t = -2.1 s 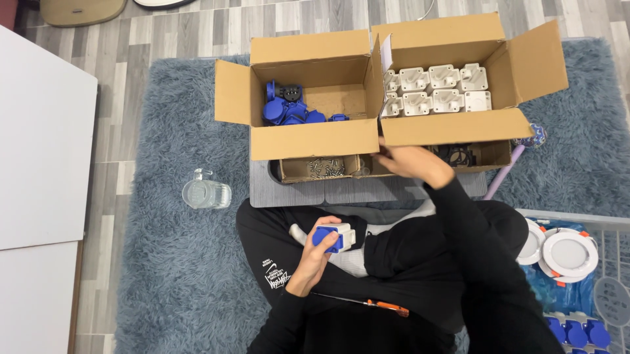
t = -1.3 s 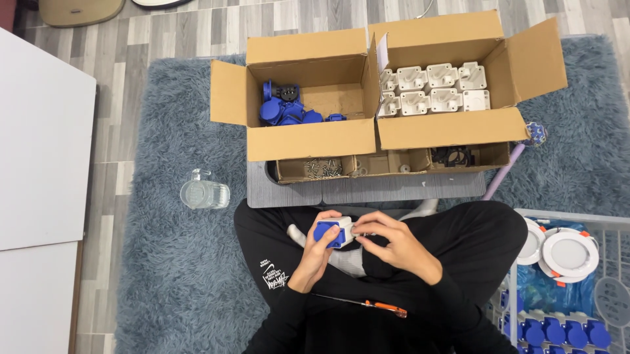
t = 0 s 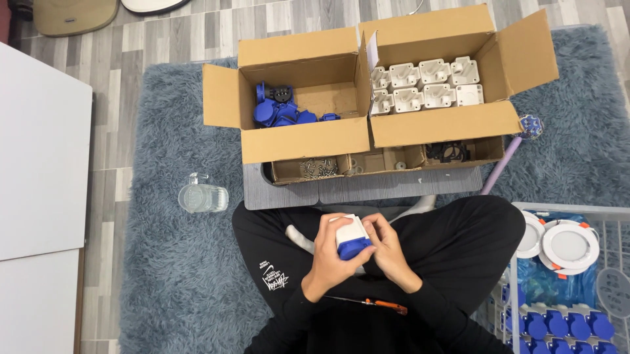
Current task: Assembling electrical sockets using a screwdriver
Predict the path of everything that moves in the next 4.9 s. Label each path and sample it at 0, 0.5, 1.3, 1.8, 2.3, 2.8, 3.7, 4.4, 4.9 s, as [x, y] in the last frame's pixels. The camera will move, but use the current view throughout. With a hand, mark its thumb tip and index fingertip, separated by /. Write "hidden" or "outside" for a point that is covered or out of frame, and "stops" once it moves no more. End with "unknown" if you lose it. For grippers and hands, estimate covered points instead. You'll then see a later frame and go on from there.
blue and white socket: [352, 239] [352, 247] [338, 220] [352, 202] [351, 195] [355, 196] stops
orange-handled screwdriver: [370, 302] [370, 302] [370, 302] [370, 299] [376, 286] [410, 202] [353, 168] [388, 168] [387, 168]
left hand: [375, 248]/[353, 221] [373, 260]/[354, 231] [355, 234]/[339, 201] [365, 212]/[349, 188] [367, 200]/[343, 184] [378, 205]/[342, 180] [375, 210]/[348, 179] [309, 170]/[310, 162] [310, 171]/[310, 160]
right hand: [366, 221]/[358, 226] [363, 225]/[357, 237] [370, 289]/[373, 292] [392, 308]/[385, 300] [394, 294]/[382, 279] [440, 206]/[462, 188] [366, 171]/[378, 161] [420, 161]/[433, 153] [423, 158]/[434, 151]

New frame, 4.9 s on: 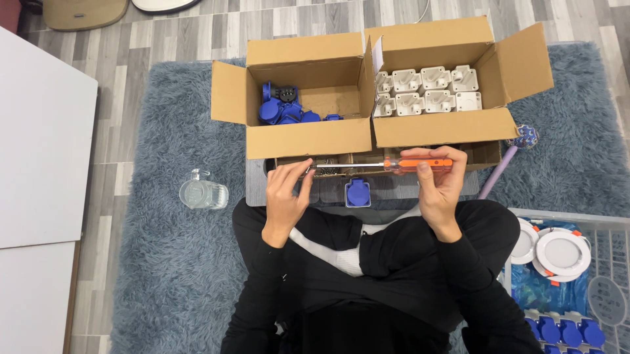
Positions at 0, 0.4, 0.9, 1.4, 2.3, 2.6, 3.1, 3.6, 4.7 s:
orange-handled screwdriver: [390, 165] [393, 163] [391, 166] [391, 171] [392, 181] [394, 181] [407, 181] [418, 178] [395, 159]
small metal screw: [309, 169] [309, 163] [309, 171] [313, 174] [321, 181] [325, 186] [341, 195] [353, 202] hidden
left hand: [312, 169]/[313, 158] [304, 168]/[310, 157] [308, 171]/[313, 160] [311, 173]/[315, 165] [321, 180]/[322, 175] [329, 185]/[327, 180] [341, 198]/[342, 188] [352, 202]/[355, 194] [371, 206]/[356, 184]
right hand: [423, 159]/[433, 153] [430, 160]/[439, 153] [427, 162]/[436, 155] [423, 166]/[435, 158] [418, 187]/[433, 171] [416, 185]/[432, 166] [424, 184]/[449, 145] [434, 177]/[469, 138] [400, 160]/[416, 122]

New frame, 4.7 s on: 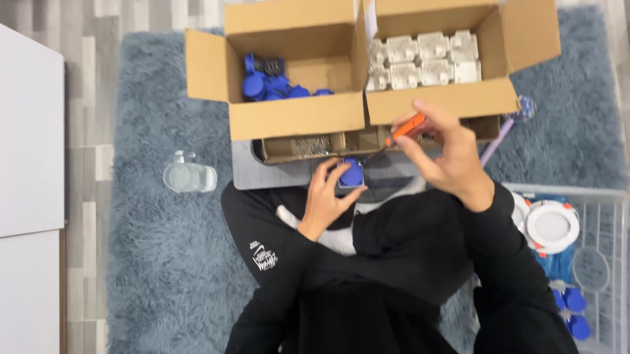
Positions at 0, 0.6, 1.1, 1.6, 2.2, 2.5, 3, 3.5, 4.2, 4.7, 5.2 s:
orange-handled screwdriver: [391, 141] [381, 141] [378, 149] [378, 144] [379, 144] [374, 152] [377, 147] [373, 145] [376, 148] [377, 157] [379, 153]
right hand: [396, 140]/[414, 99] [372, 140]/[380, 104] [392, 152]/[374, 113] [370, 143]/[368, 107] [364, 143]/[368, 108] [391, 152]/[364, 111] [364, 145]/[365, 107] [368, 145]/[362, 112] [373, 151]/[362, 119] [388, 159]/[359, 122] [365, 148]/[365, 122]

